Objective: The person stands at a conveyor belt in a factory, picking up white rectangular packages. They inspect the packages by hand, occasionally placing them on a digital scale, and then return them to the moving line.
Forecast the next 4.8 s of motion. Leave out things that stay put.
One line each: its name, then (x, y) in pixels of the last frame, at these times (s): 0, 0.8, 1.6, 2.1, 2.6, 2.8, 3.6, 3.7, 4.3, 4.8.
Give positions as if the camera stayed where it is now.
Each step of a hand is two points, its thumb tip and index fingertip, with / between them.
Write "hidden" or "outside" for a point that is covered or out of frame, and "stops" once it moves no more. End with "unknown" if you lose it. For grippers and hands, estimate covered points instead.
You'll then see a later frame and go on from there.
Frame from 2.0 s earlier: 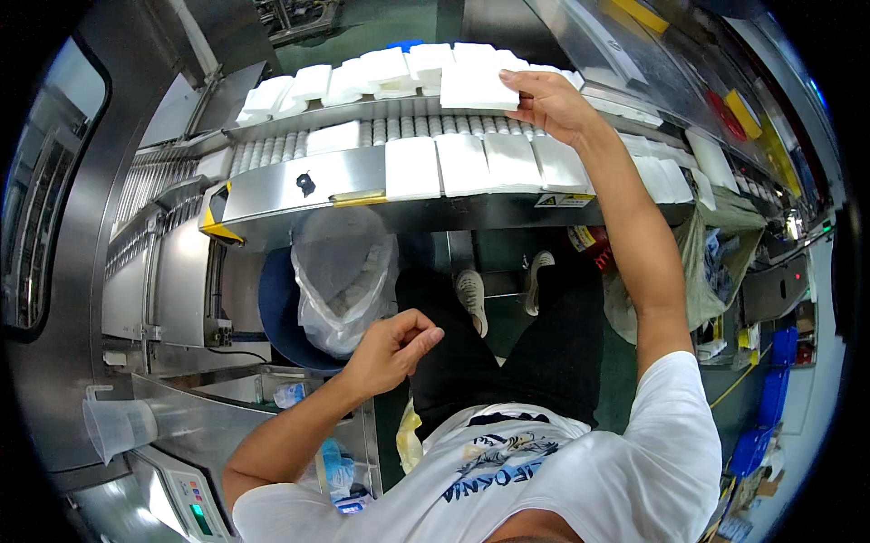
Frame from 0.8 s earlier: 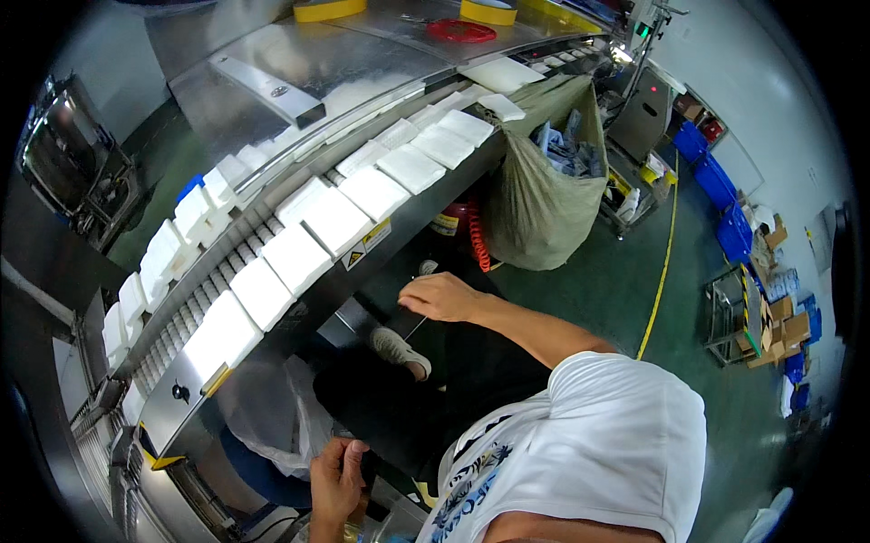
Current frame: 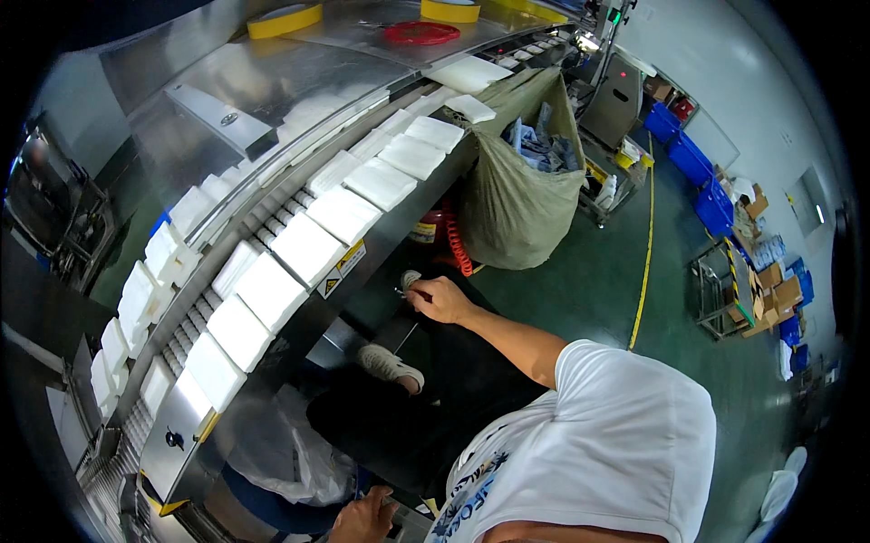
left hand: (391, 503)/(388, 493) (399, 507)/(390, 491) (409, 511)/(388, 497) (412, 510)/(392, 498) (411, 512)/(389, 496) (410, 510)/(389, 494) (412, 512)/(391, 496) (413, 511)/(392, 497) (412, 512)/(390, 495) (417, 503)/(398, 492)

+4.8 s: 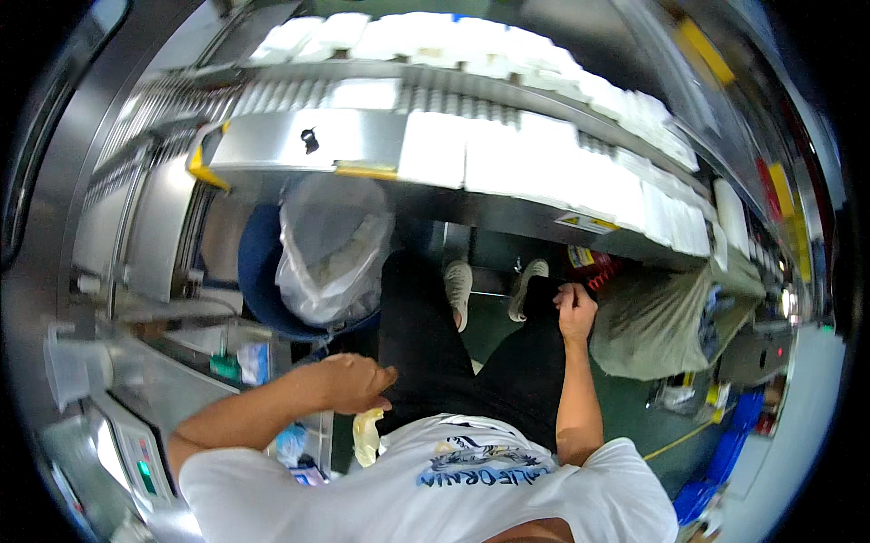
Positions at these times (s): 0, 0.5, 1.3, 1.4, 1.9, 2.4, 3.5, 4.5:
left hand: (390, 407)/(385, 381) (383, 405)/(378, 377) (353, 392)/(362, 386) (352, 391)/(361, 386) (354, 396)/(370, 382) (376, 407)/(370, 377) stops

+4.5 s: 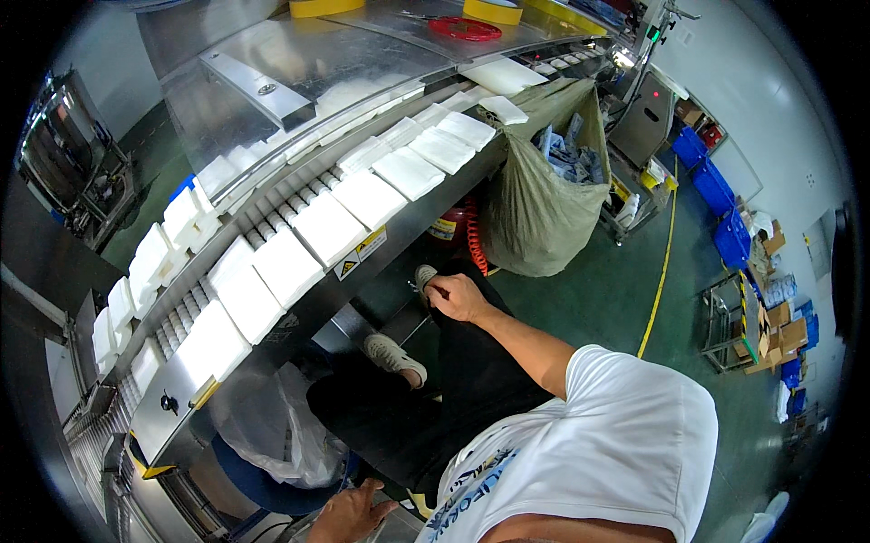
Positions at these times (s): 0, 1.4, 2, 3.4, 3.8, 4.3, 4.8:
right hand: (429, 292)/(430, 290) (430, 291)/(430, 290) (433, 288)/(431, 288) (429, 297)/(431, 296) (427, 302)/(427, 300) (436, 297)/(432, 302) (382, 82)/(385, 80)

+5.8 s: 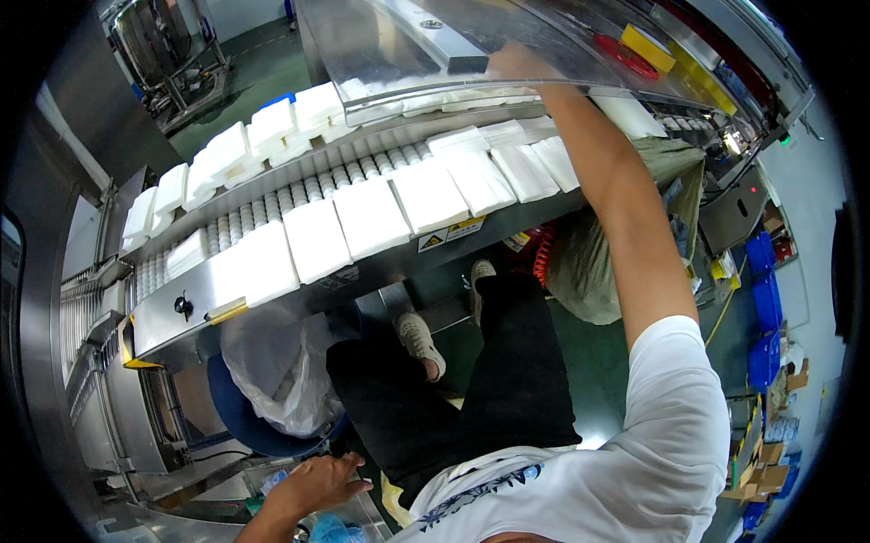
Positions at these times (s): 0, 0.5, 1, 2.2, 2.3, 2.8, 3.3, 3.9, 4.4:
white folded wipe stack: hidden (344, 65) (297, 104) stops
white folded wipe stack: hidden hidden hidden hidden hidden (401, 263) (341, 407) (314, 410) (332, 407)
left hand: (371, 490)/(356, 467) (377, 491)/(365, 465) (375, 494)/(360, 471) (368, 490)/(353, 464) (368, 490)/(353, 464) (351, 446)/(371, 415) (313, 420)/(309, 376) (310, 422)/(271, 380) (331, 427)/(316, 405)
right hand: (493, 57)/(494, 54) (356, 62)/(364, 60) (318, 94)/(332, 82) (473, 78)/(463, 58) (474, 70)/(465, 56) (446, 247)/(392, 238) (360, 392)/(305, 373) (348, 424)/(334, 392) (357, 415)/(344, 380)

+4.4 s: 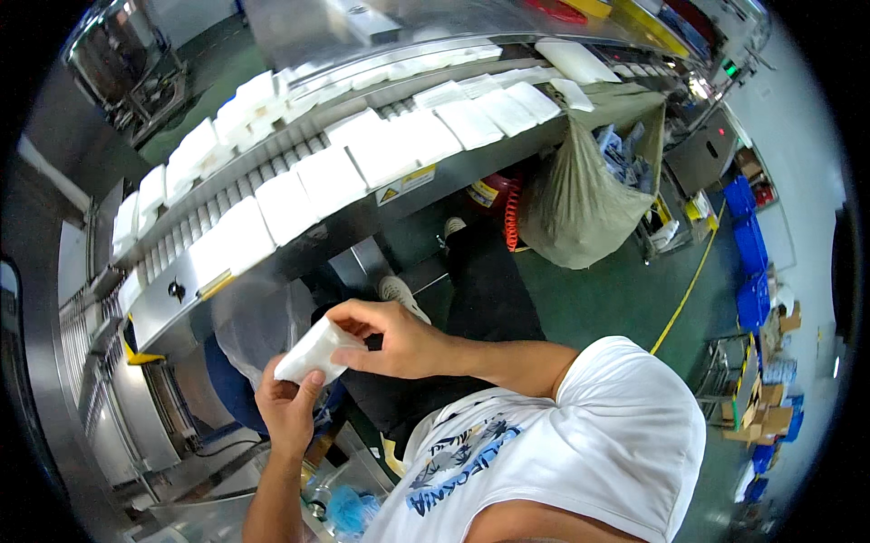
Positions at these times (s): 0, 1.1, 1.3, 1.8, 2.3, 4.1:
white folded wipe stack: (318, 353) (353, 398) (346, 386) outside outside (247, 451)
left hand: (320, 374)/(305, 356) (348, 402)/(331, 387) (339, 398)/(325, 382) outside outside (238, 470)/(221, 455)
right hand: (339, 355)/(326, 325) (372, 378)/(354, 360) (364, 375)/(343, 354) (389, 323)/(376, 312) (401, 307)/(398, 301) (379, 333)/(376, 326)

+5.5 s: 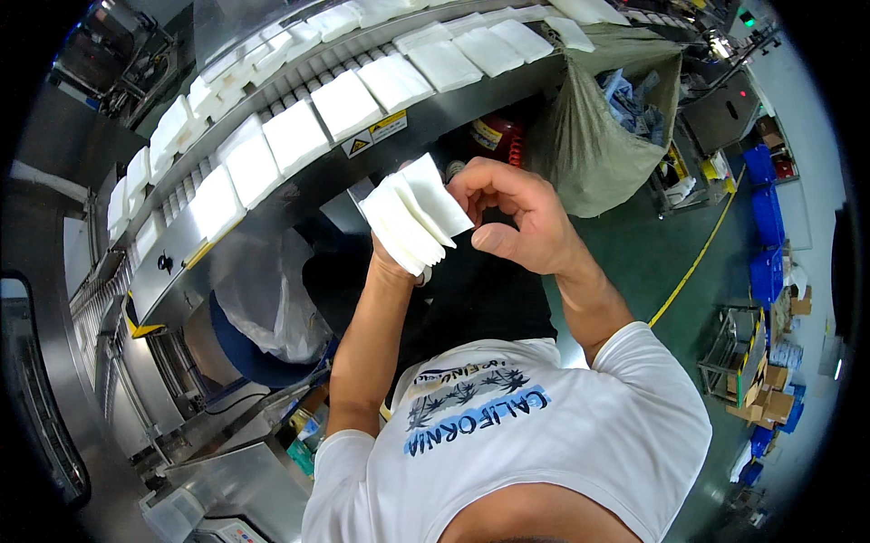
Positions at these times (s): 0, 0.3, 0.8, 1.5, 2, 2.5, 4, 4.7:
white folded wipe stack: (415, 213) (411, 222) (408, 232) (407, 233) (410, 231) (409, 231) (402, 244) (405, 242)
left hand: (403, 186)/(416, 194) (387, 186)/(397, 194) (384, 205)/(393, 206) (387, 232)/(395, 204) (393, 227)/(397, 203) (390, 232)/(398, 204) (388, 228)/(391, 211) (393, 240)/(396, 206)
right hand: (472, 237)/(457, 202) (448, 239)/(447, 206) (426, 257)/(437, 220) (425, 264)/(430, 221) (429, 276)/(428, 217) (418, 284)/(429, 221) (437, 256)/(427, 223) (423, 265)/(428, 225)

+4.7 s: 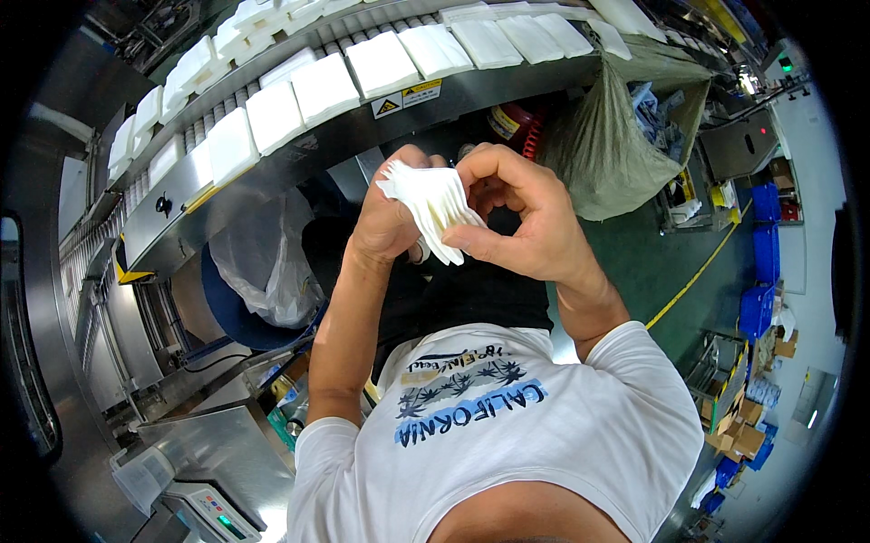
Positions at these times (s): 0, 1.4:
white folded wipe stack: (431, 208) (299, 319)
left hand: (416, 205)/(423, 172) (311, 366)/(275, 353)
right hand: (450, 233)/(461, 193) (311, 303)/(300, 288)

